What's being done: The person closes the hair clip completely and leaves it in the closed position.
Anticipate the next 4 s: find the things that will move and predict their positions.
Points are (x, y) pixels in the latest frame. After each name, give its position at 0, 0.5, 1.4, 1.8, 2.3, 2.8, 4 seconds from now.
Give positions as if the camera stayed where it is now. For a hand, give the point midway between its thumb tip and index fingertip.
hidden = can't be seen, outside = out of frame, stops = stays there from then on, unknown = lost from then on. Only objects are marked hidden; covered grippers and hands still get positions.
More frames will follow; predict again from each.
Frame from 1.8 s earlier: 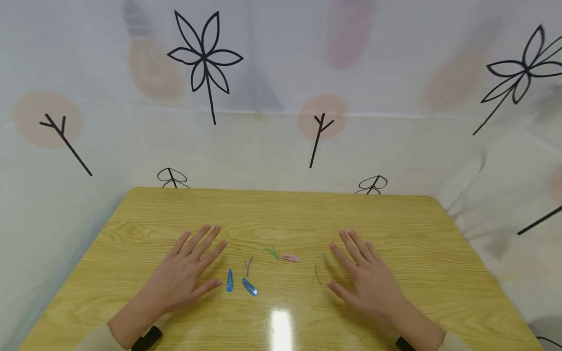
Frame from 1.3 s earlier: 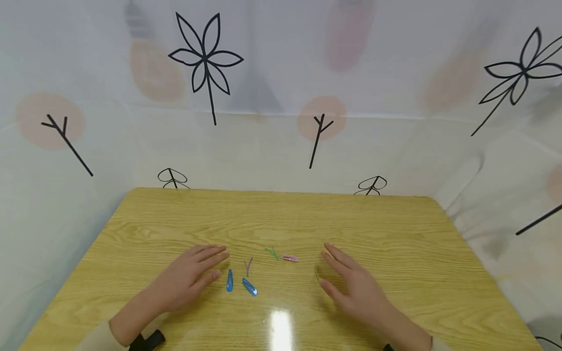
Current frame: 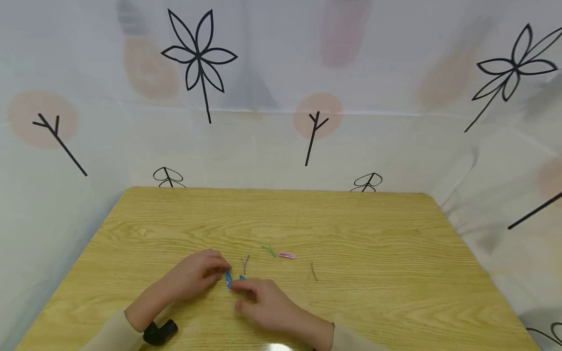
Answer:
blue snap hair clip: (229, 279) (233, 283) (238, 268) (242, 263) stops
left hand: (234, 274) (235, 277) (243, 267) (248, 269) (249, 268) stops
right hand: (238, 295) (241, 289) (249, 270) (254, 265) stops

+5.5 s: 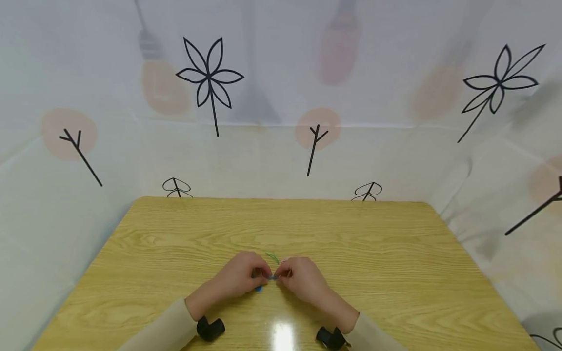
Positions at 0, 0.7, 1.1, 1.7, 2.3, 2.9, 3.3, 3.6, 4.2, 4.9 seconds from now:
blue snap hair clip: (258, 288) (258, 288) (258, 288) (256, 278) (259, 274) (263, 271) (263, 271) (261, 272) (262, 276) (264, 286)
left hand: (277, 280) (270, 275) (263, 274) (260, 277) (265, 270) (267, 276) (266, 275) (266, 275) (265, 278) (267, 288)
right hand: (284, 281) (285, 279) (279, 276) (267, 282) (271, 277) (275, 271) (274, 271) (273, 273) (273, 278) (275, 289)

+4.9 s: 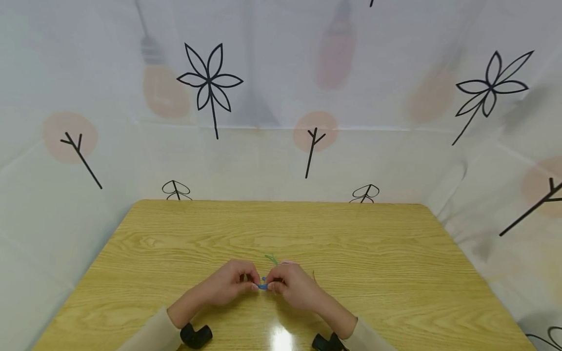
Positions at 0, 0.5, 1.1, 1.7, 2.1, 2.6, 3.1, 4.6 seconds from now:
left hand: (266, 289) (270, 291) (272, 295) (272, 294) (273, 294) (272, 290) (260, 272) (252, 269)
right hand: (274, 290) (276, 293) (281, 295) (281, 295) (281, 292) (284, 287) (275, 278) (256, 281)

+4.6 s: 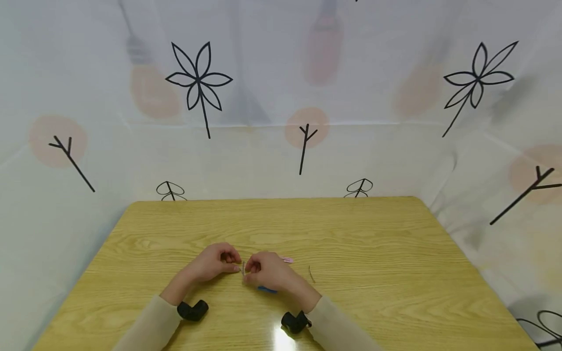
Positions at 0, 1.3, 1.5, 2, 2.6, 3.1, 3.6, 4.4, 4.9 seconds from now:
purple snap hair clip: (243, 270) (245, 266) (245, 266) (246, 266) (245, 266) (246, 265) (248, 265) (250, 266) (253, 263)
right hand: (252, 279) (252, 273) (253, 272) (254, 271) (254, 269) (256, 269) (258, 270) (260, 271) (263, 267)

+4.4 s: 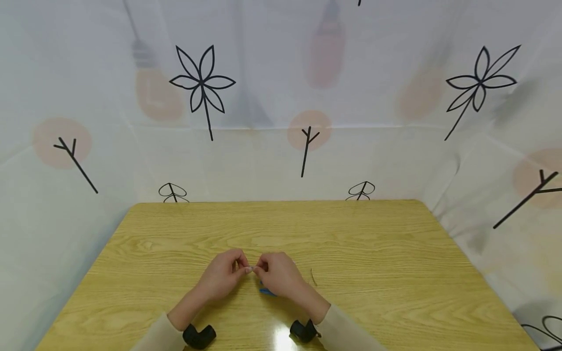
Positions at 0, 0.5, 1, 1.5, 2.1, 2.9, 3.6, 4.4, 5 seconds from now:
purple snap hair clip: (252, 268) (255, 265) (259, 262) (265, 267) (266, 274) stops
green snap hair clip: hidden hidden hidden (267, 256) (267, 256) (267, 256) (267, 256) (267, 258) (261, 270)
left hand: (256, 271) (259, 267) (264, 264) (269, 269) (269, 276) (269, 276) (269, 271) (269, 255) (267, 267)
right hand: (262, 273) (265, 269) (271, 264) (277, 271) (277, 276) (278, 277) (282, 267) (279, 262) (279, 262)

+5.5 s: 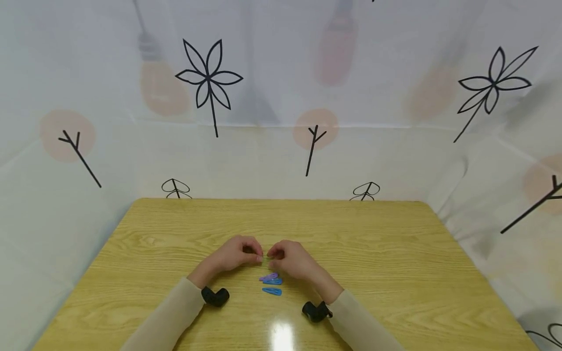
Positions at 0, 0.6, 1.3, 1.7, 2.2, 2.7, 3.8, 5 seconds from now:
green snap hair clip: (265, 258) (267, 250) (266, 244) (268, 247) (267, 250) (264, 253) (265, 267) (267, 270)
left hand: (270, 260) (273, 251) (272, 245) (272, 248) (271, 253) (267, 255) (270, 270) (278, 263)
right hand: (276, 262) (275, 253) (274, 248) (278, 250) (278, 253) (275, 255) (278, 267) (294, 247)

